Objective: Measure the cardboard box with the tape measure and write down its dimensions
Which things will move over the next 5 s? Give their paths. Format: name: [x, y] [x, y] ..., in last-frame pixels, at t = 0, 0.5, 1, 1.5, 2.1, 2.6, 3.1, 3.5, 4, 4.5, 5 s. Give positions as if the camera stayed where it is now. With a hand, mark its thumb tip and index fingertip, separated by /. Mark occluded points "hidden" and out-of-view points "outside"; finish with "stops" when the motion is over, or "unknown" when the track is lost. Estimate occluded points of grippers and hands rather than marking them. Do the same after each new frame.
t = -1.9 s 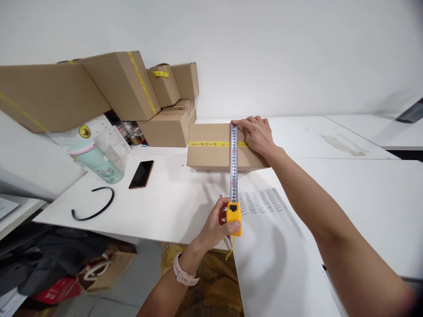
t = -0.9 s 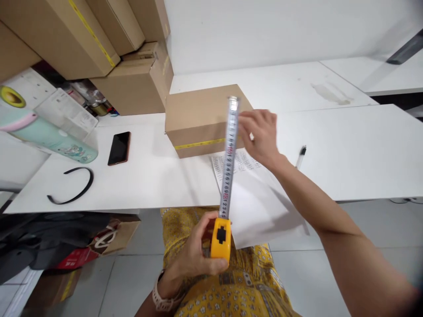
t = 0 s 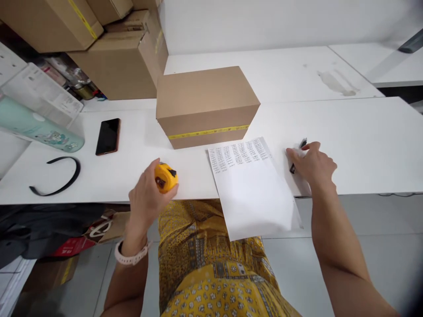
yellow tape measure: [166, 178] [159, 161] stops
clear pen with black cap: [298, 156] [333, 168] [264, 167] [269, 162] [266, 163] [264, 164] [267, 163] stops
left hand: [175, 185]/[159, 160] [194, 176]/[191, 164] [241, 199]/[235, 177] stops
right hand: [293, 150]/[303, 150] [306, 162]/[305, 154] [235, 157]/[237, 162] [236, 162]/[243, 167] stops

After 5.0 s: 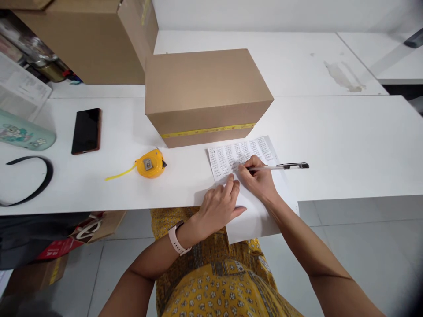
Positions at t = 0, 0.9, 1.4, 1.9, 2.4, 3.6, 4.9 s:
clear pen with black cap: [274, 167] [274, 161] [272, 161] [270, 161] [272, 161] [271, 160] [327, 166]
right hand: [239, 167]/[247, 172] [240, 166]/[249, 171] [240, 166]/[247, 171] [240, 167]/[247, 172] [240, 166]/[248, 171] [241, 167]/[248, 171] [288, 150]/[288, 150]

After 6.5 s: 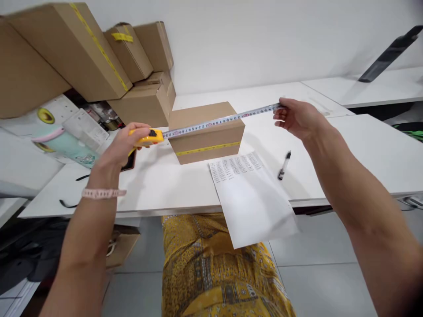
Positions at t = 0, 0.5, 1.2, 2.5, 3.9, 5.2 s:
yellow tape measure: [151, 137] [148, 127] [158, 128] [241, 182] [214, 180] [228, 205]
cardboard box with yellow tape: [205, 133] [205, 133] [205, 134] [200, 137] [205, 121] [207, 121]
right hand: [274, 102]/[276, 110] [232, 108]/[235, 112] [227, 111]/[233, 117] [202, 104]/[209, 109] [223, 87]/[219, 92] [214, 94]/[214, 92]

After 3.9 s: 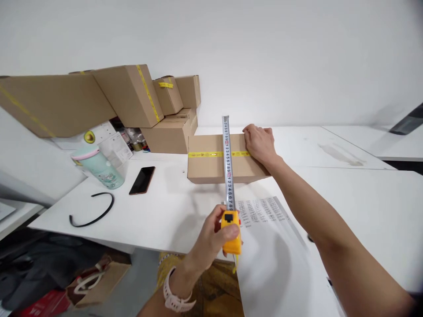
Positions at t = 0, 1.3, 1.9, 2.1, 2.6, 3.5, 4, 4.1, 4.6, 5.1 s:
yellow tape measure: [231, 232] [246, 271] outside [242, 316] [212, 253] [183, 214] stops
cardboard box with yellow tape: [226, 158] [228, 160] [221, 167] stops
clear pen with black cap: [311, 239] [311, 239] [311, 239] [311, 239] [311, 239] [297, 235] [292, 224] [291, 226] [314, 213] [304, 216]
left hand: [239, 227]/[235, 218] [261, 286]/[246, 252] outside/[248, 303] outside/[248, 295] [223, 270]/[207, 226] [276, 268]/[265, 240] [279, 275]/[263, 238] stops
right hand: [247, 131]/[243, 135] [239, 139]/[238, 134] [298, 159]/[268, 156] [313, 182]/[300, 189] [302, 218]/[301, 220] [291, 220]/[280, 226] [257, 216]/[263, 217] [258, 216]/[264, 218] [277, 208]/[286, 217] [268, 211]/[274, 217]

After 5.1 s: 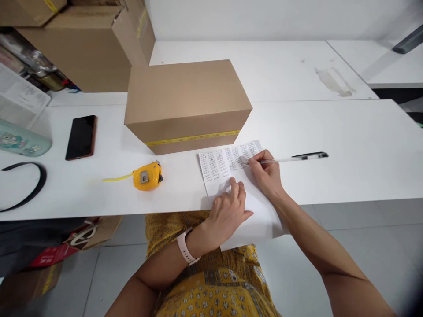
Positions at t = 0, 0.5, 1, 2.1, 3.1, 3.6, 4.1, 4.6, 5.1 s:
clear pen with black cap: [286, 159] [271, 164] [273, 164] [269, 165] stops
right hand: [247, 159]/[253, 164] [237, 167]/[247, 173] [239, 166]/[248, 173] [237, 168]/[245, 174] stops

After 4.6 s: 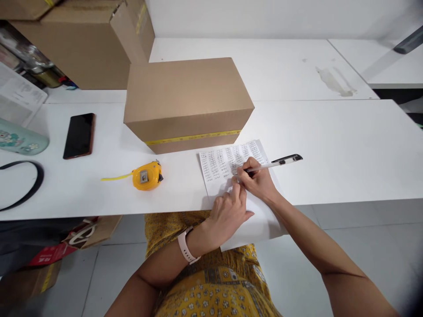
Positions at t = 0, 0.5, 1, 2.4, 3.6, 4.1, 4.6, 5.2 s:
clear pen with black cap: [270, 165] [270, 164] [270, 164] [272, 163] [273, 162] [275, 161] [273, 162] [292, 164]
left hand: [250, 212]/[241, 184] [250, 212]/[241, 184] [250, 212]/[241, 184] [251, 211]/[241, 183] [250, 212]/[242, 184] [250, 211]/[241, 183] [250, 212]/[241, 183] [162, 178]/[152, 163]
right hand: [237, 170]/[245, 174] [237, 169]/[245, 174] [238, 169]/[246, 174] [240, 168]/[248, 173] [242, 168]/[250, 172] [243, 168]/[251, 172] [242, 167]/[250, 172] [303, 153]/[293, 148]

